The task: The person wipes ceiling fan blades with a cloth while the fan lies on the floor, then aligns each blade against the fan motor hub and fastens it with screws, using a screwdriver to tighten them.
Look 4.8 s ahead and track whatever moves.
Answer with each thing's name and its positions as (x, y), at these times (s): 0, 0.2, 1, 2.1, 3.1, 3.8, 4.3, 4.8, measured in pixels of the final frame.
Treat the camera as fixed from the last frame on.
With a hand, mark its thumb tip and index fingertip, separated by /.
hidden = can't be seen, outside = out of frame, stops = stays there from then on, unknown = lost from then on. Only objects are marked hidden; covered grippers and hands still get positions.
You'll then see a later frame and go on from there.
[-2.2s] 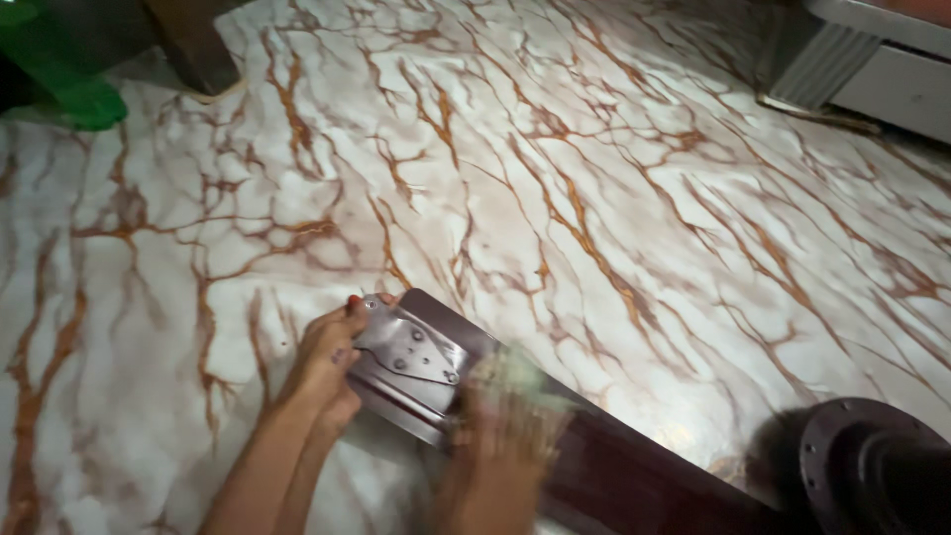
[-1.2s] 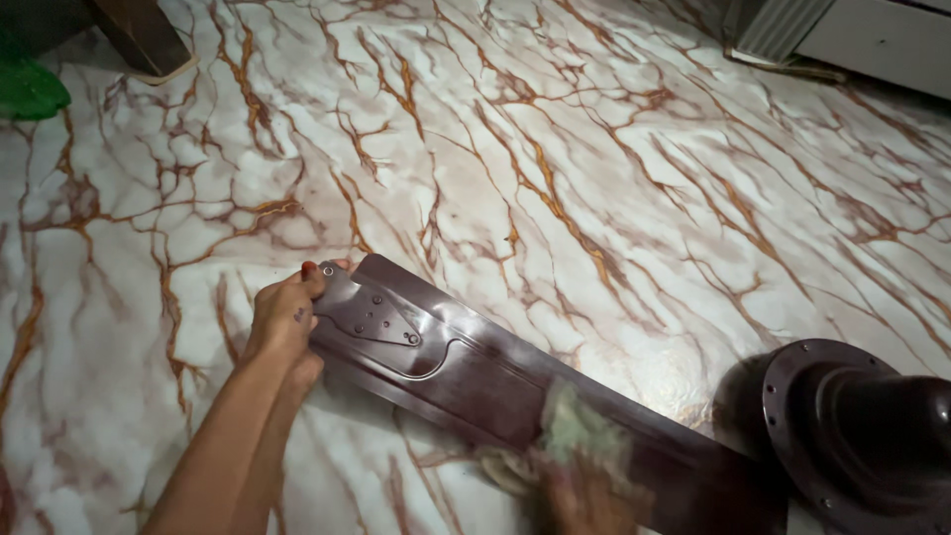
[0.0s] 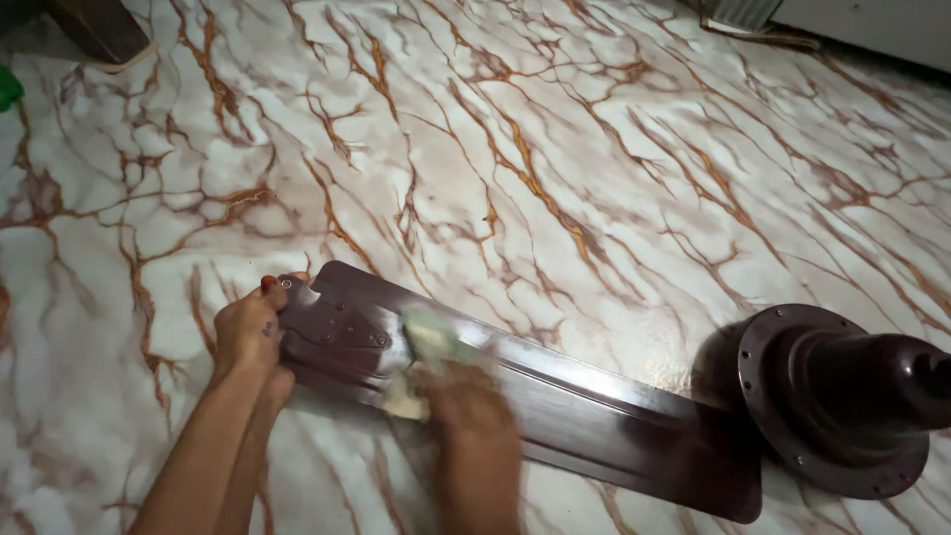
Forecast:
dark maroon ceiling fan blade: (513, 397) (503, 390) (473, 362) (431, 283) (428, 322) (424, 328) (456, 347) (445, 363)
crumpled pale green cloth: (428, 361) (642, 394) (433, 282) (390, 300) (288, 164) (258, 151) (308, 150) (524, 287)
left hand: (282, 292)/(299, 280) (285, 286)/(298, 276) (263, 231)/(291, 225) (221, 75)/(301, 94) (222, 130)/(324, 100) (107, 110)/(287, 65) (130, 121)/(321, 93) (278, 197)/(315, 148)
right hand: (445, 422)/(437, 378) (631, 451)/(628, 404) (453, 323)/(456, 258) (409, 322)/(385, 270) (307, 222)/(258, 149) (289, 209)/(246, 145) (334, 207)/(315, 131) (520, 308)/(539, 263)

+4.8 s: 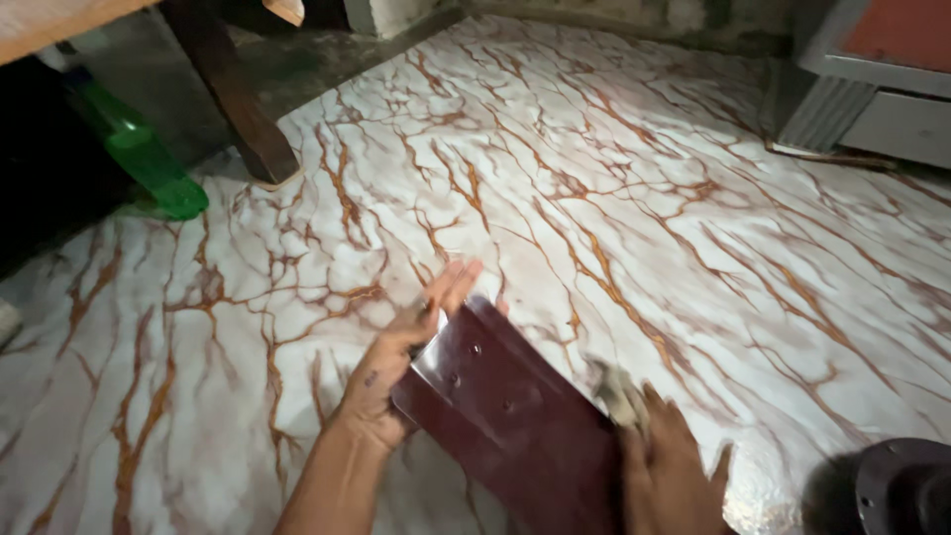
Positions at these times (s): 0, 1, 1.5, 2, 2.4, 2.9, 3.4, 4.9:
dark maroon ceiling fan blade: (565, 468) (572, 523) outside (609, 530) (535, 496) (525, 481) stops
crumpled pale green cloth: (621, 397) outside (545, 493) outside (590, 484) (599, 486) outside (663, 501)
left hand: (436, 314)/(456, 272) (414, 378)/(433, 377) (443, 396)/(428, 431) (442, 392)/(424, 429) (351, 384)/(323, 400) (359, 389)/(296, 397) (548, 409)/(520, 379) (572, 421)/(547, 377)
right hand: (620, 417)/(634, 374) (642, 523)/(668, 468) outside/(524, 499) outside (550, 521)/(555, 459) (601, 515)/(606, 467) outside outside/(648, 490)

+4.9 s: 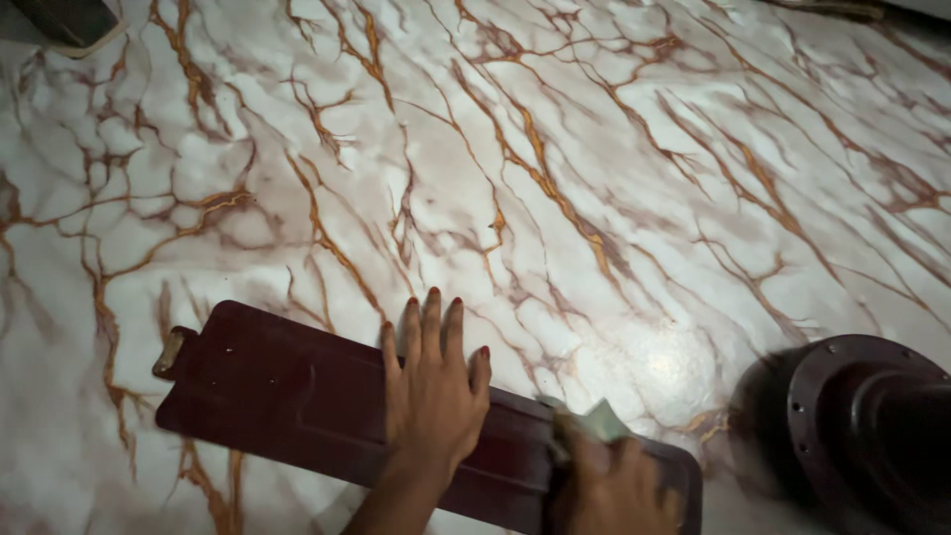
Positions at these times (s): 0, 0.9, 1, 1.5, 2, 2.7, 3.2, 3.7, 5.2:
crumpled pale green cloth: (587, 428) outside (718, 507) (724, 497) (711, 471) (669, 446) (652, 454) (544, 415) outside
left hand: (484, 354)/(454, 301) (491, 357)/(461, 303) (494, 358)/(465, 302) (497, 358)/(462, 307) (492, 356)/(466, 303) (490, 354)/(460, 302) (489, 354)/(459, 299) (470, 346)/(452, 295) (459, 368)/(445, 303)
right hand: (575, 472)/(570, 418) (686, 521)/(684, 468) (703, 525)/(700, 471) (714, 534)/(706, 472) (670, 509)/(681, 441) (665, 485)/(654, 424) (629, 495)/(629, 422) (534, 445)/(523, 394) (685, 513)/(693, 485)

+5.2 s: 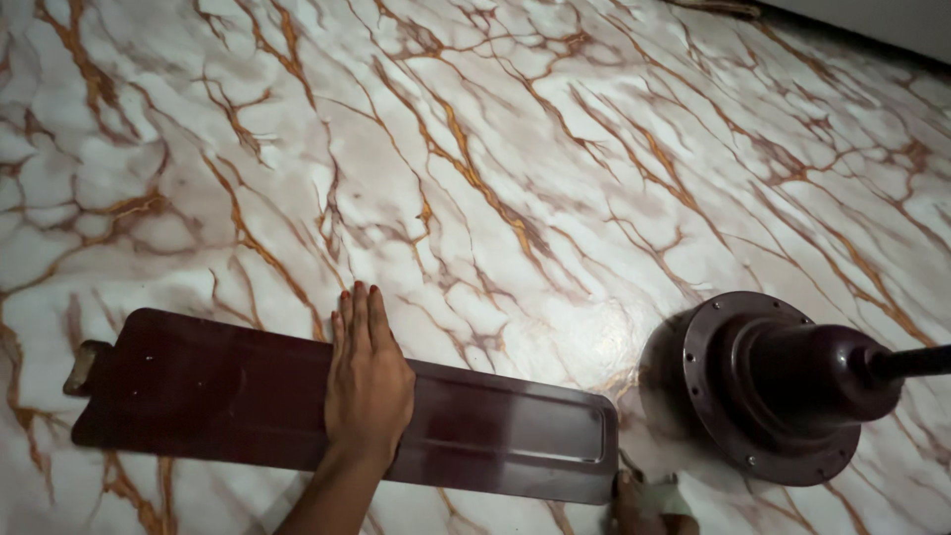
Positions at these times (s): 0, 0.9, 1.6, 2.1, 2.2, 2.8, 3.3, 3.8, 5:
crumpled pale green cloth: (651, 495) (600, 477) (604, 479) (602, 485) (614, 463) (613, 479) (626, 481) (635, 450) (591, 462)
left hand: (388, 352)/(369, 292) (489, 370)/(502, 325) (568, 430)/(592, 396) (567, 430)/(592, 394) (566, 433)/(592, 397) (564, 432)/(592, 396) (565, 432)/(593, 395) (564, 433)/(592, 396) (558, 422)/(580, 384)
right hand: (603, 462)/(608, 436) (597, 485)/(613, 479) (600, 494)/(604, 481) (609, 486)/(614, 477) (620, 474)/(624, 465) (619, 490)/(617, 479) (625, 504)/(626, 489) (659, 465)/(662, 445) (599, 514)/(581, 452)

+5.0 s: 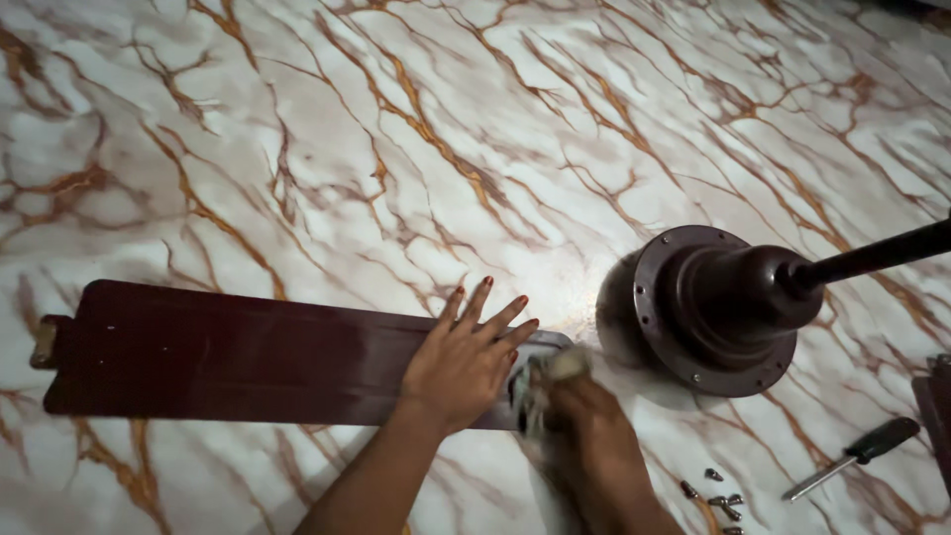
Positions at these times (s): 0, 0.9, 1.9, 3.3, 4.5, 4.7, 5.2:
dark maroon ceiling fan blade: (312, 364) (312, 364) (367, 365) (329, 352) (321, 359) (303, 360) (307, 355)
crumpled pale green cloth: (547, 389) (543, 413) (485, 382) (395, 303) outside (356, 291) (234, 289)
left hand: (515, 356)/(534, 320) (476, 349)/(496, 307) (67, 325)/(6, 372) outside/(2, 266) outside outside outside
right hand: (555, 434)/(537, 381) (540, 446)/(530, 397) (489, 409)/(491, 386) (367, 341)/(390, 300) (15, 340)/(32, 289) (342, 324)/(368, 295) (198, 339)/(217, 306)

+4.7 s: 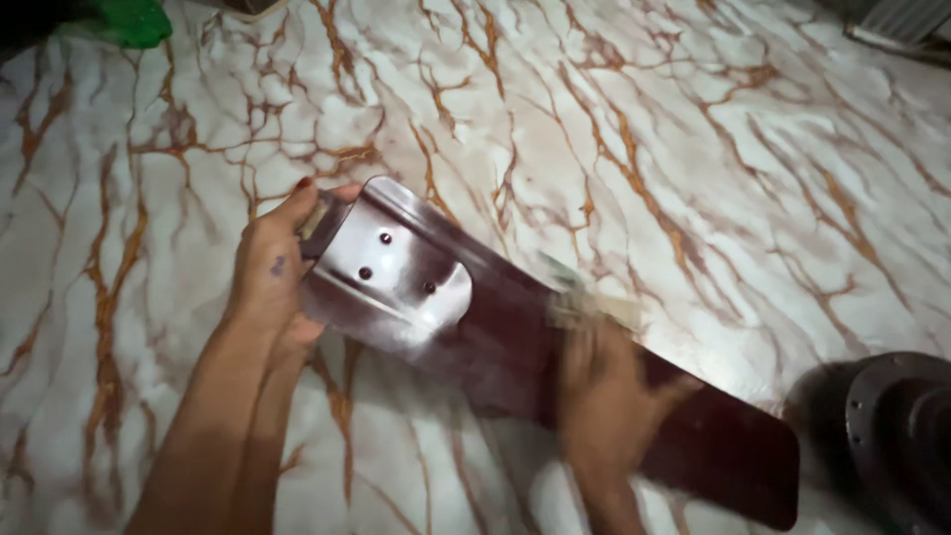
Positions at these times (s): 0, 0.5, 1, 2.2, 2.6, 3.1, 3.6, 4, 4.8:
dark maroon ceiling fan blade: (535, 349) (542, 346) (539, 357) (549, 359) (549, 362) (566, 370) (531, 360) (528, 365) (524, 387)
crumpled pale green cloth: (590, 305) (520, 271) (661, 386) (758, 427) (516, 376) (569, 391) (755, 420) (481, 301) (627, 380)
left hand: (307, 187)/(356, 193) (308, 155)/(349, 167) (312, 172)/(355, 187) (312, 174)/(360, 192) (312, 173)/(352, 192) (332, 190)/(370, 205) (292, 215)/(330, 227) (295, 215)/(327, 226) (293, 298)/(309, 319)
right hand: (573, 330)/(595, 311) (484, 301)/(499, 280) (663, 414)/(677, 384) (711, 420)/(732, 395) (530, 427)/(549, 377) (557, 451)/(584, 385) (739, 427)/(751, 417) (476, 354)/(480, 313) (625, 424)/(649, 387)

